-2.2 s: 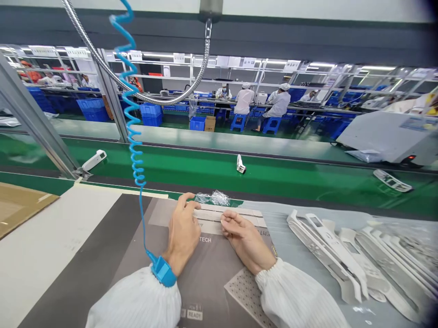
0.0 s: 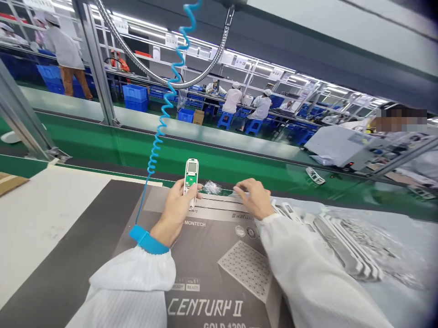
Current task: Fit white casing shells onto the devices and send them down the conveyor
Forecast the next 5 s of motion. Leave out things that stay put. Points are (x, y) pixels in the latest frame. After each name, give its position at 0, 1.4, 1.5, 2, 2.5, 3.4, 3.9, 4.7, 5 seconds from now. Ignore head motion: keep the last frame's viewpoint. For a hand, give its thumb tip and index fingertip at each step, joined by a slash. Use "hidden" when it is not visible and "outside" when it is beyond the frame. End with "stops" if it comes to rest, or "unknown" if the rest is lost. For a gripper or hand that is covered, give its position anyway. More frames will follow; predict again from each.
white handheld device with green circuit board: (191, 179) (202, 189) (206, 188) (224, 194) (229, 193) (220, 200) (214, 198) (170, 153) (170, 153)
white casing shell with window: (291, 214) (218, 193) (223, 196) (222, 200) (227, 198) (220, 202) (214, 196) (170, 153) (170, 153)
left hand: (201, 183)/(196, 183) (215, 195)/(208, 198) (218, 198)/(209, 197) (217, 202)/(215, 190) (220, 205)/(217, 193) (228, 209)/(222, 191) (204, 198)/(200, 195) (184, 189)/(182, 182) (187, 196)/(191, 187)
right hand: (236, 188)/(236, 189) (221, 197)/(221, 180) (226, 198)/(224, 182) (224, 202)/(221, 190) (227, 200)/(223, 189) (230, 191)/(215, 193) (227, 192)/(216, 192) (218, 199)/(216, 193) (213, 209)/(215, 194)

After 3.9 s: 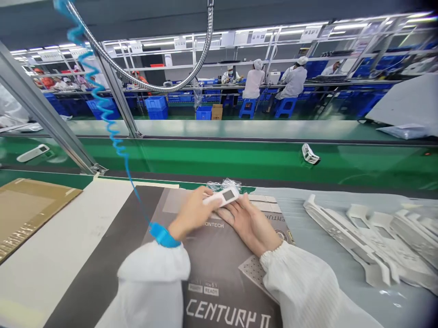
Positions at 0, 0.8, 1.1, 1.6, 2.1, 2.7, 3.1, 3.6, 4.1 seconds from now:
white handheld device with green circuit board: (222, 199) (95, 153) stops
white handheld device with green circuit board: (310, 154) (310, 154) (310, 154) (310, 154) (310, 154) (310, 154) (237, 151) (172, 211) (150, 196)
white casing shell with window: (222, 197) (95, 153) stops
left hand: (219, 198)/(216, 195) (199, 189)/(197, 183) (202, 196)/(205, 187) (200, 195)/(203, 195) (198, 193)/(203, 191) (198, 195)/(206, 202) (200, 197)/(209, 194) (223, 204)/(229, 203) (204, 192)/(208, 193)
right hand: (243, 190)/(231, 190) (234, 198)/(232, 191) (229, 209)/(231, 193) (228, 210)/(231, 194) (229, 209)/(231, 195) (249, 167)/(249, 162) (253, 154)/(254, 150) (239, 182)/(235, 175) (231, 186)/(232, 191)

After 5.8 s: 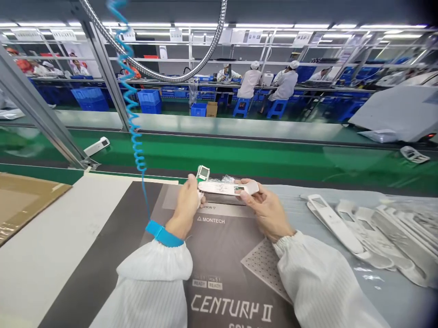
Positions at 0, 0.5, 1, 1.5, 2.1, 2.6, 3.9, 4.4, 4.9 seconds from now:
white handheld device with green circuit board: (202, 179) (273, 188) hidden hidden (294, 189) (194, 165) (109, 145) stops
white casing shell with window: (228, 188) (244, 193) (255, 192) (239, 198) (264, 193) (193, 165) (109, 145) stops
left hand: (198, 176)/(202, 184) (234, 201)/(236, 189) (245, 210)/(233, 200) (247, 205)/(242, 188) (232, 205)/(231, 195) (190, 171)/(187, 165) (200, 197)/(205, 195) stops
right hand: (241, 192)/(240, 183) (250, 189)/(242, 180) (264, 179)/(249, 180) (245, 188)/(232, 192) (264, 180)/(255, 183) (239, 192)/(231, 188) (233, 202)/(234, 190) stops

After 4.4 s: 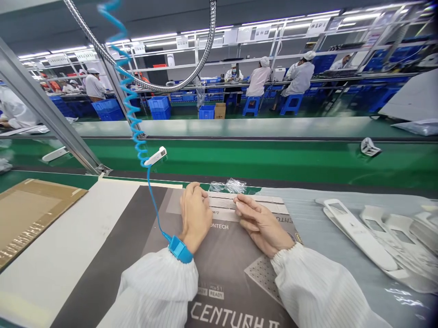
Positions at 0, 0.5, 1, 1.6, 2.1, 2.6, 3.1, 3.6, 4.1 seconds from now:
right hand: (237, 205)/(237, 197) (236, 206)/(238, 196) (234, 211)/(236, 198) (235, 209)/(238, 198) (236, 207)/(238, 199) (234, 211)/(237, 201) (238, 207)/(239, 202) (235, 214)/(241, 203) (236, 208)/(237, 201)

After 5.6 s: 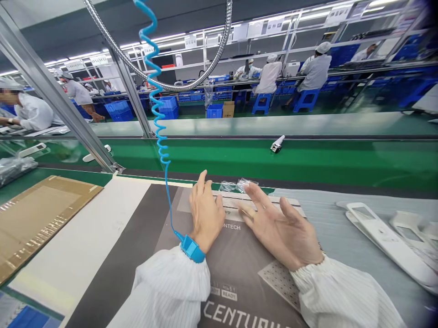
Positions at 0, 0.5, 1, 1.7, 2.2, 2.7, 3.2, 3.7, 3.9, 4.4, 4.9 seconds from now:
white handheld device with green circuit board: (277, 144) (277, 144) (277, 144) (277, 144) (242, 141) (232, 153) (255, 209) (218, 186) (215, 185) (220, 186) (230, 195)
white casing shell with window: (389, 241) (389, 241) (389, 241) (389, 241) (389, 241) (389, 241) (389, 241) (389, 241) (389, 241) (394, 242) (250, 195)
left hand: (218, 196)/(216, 183) (218, 196)/(212, 173) (229, 196)/(222, 175) (208, 173)/(203, 165) (219, 192)/(219, 187) (221, 187)/(217, 178) (252, 212)/(257, 211) (218, 190)/(218, 192) (216, 186)/(215, 188) (223, 187)/(221, 189) (246, 195)/(238, 199)
right hand: (280, 192)/(254, 185) (277, 193)/(255, 184) (278, 193)/(254, 185) (265, 189)/(252, 178) (232, 151)/(235, 145) (233, 150)/(237, 150) (276, 202)/(270, 196) (251, 190)/(250, 194) (255, 182)/(255, 182) (408, 232)/(401, 237) (250, 190)/(254, 173)

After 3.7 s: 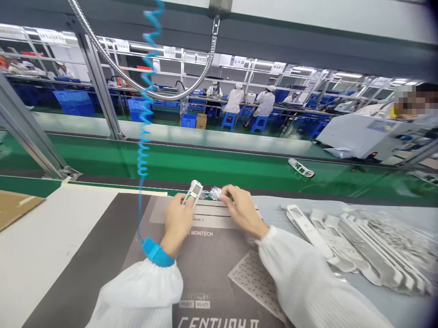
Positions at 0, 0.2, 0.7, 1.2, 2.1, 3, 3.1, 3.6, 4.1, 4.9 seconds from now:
white handheld device with green circuit board: (192, 194) (189, 193) (194, 194) (202, 203) (213, 201) (206, 212) (207, 213) (166, 170) (154, 159) (154, 159)
white handheld device with green circuit board: (301, 168) (301, 168) (301, 168) (301, 168) (301, 168) (301, 168) (301, 168) (301, 168) (301, 168) (231, 162)
white casing shell with window: (309, 231) (309, 231) (311, 232) (221, 202) (214, 205) (206, 213) (207, 215) (167, 170) (154, 159) (154, 159)
left hand: (192, 198)/(192, 200) (191, 195)/(190, 196) (197, 195)/(195, 197) (218, 202)/(211, 206) (219, 210)/(216, 198) (230, 215)/(223, 198) (231, 215)/(224, 199) (176, 173)/(173, 168) (186, 191)/(184, 188) (193, 204)/(197, 200)
right hand: (221, 197)/(220, 201) (224, 190)/(224, 190) (317, 224)/(313, 227) (222, 197)/(225, 182) (229, 202)/(224, 192) (229, 197)/(217, 201) (230, 197)/(216, 203) (231, 197)/(224, 197) (231, 196)/(223, 198) (232, 167)/(233, 162)

